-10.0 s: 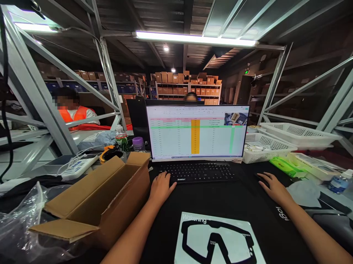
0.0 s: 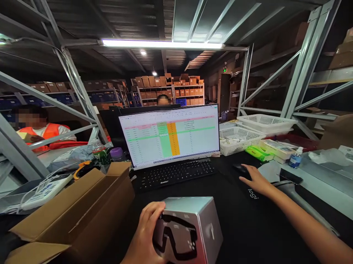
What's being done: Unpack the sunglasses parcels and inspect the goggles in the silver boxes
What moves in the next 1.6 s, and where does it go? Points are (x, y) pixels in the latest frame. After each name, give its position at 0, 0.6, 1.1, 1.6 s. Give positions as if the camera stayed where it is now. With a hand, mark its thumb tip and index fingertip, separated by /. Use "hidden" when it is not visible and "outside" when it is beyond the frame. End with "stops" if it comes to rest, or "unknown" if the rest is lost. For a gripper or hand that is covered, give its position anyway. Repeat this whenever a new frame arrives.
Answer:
silver goggles box: (186, 230) (196, 228) (194, 232) (193, 235)
left hand: (170, 242)/(165, 207) (177, 250)/(181, 228) unknown

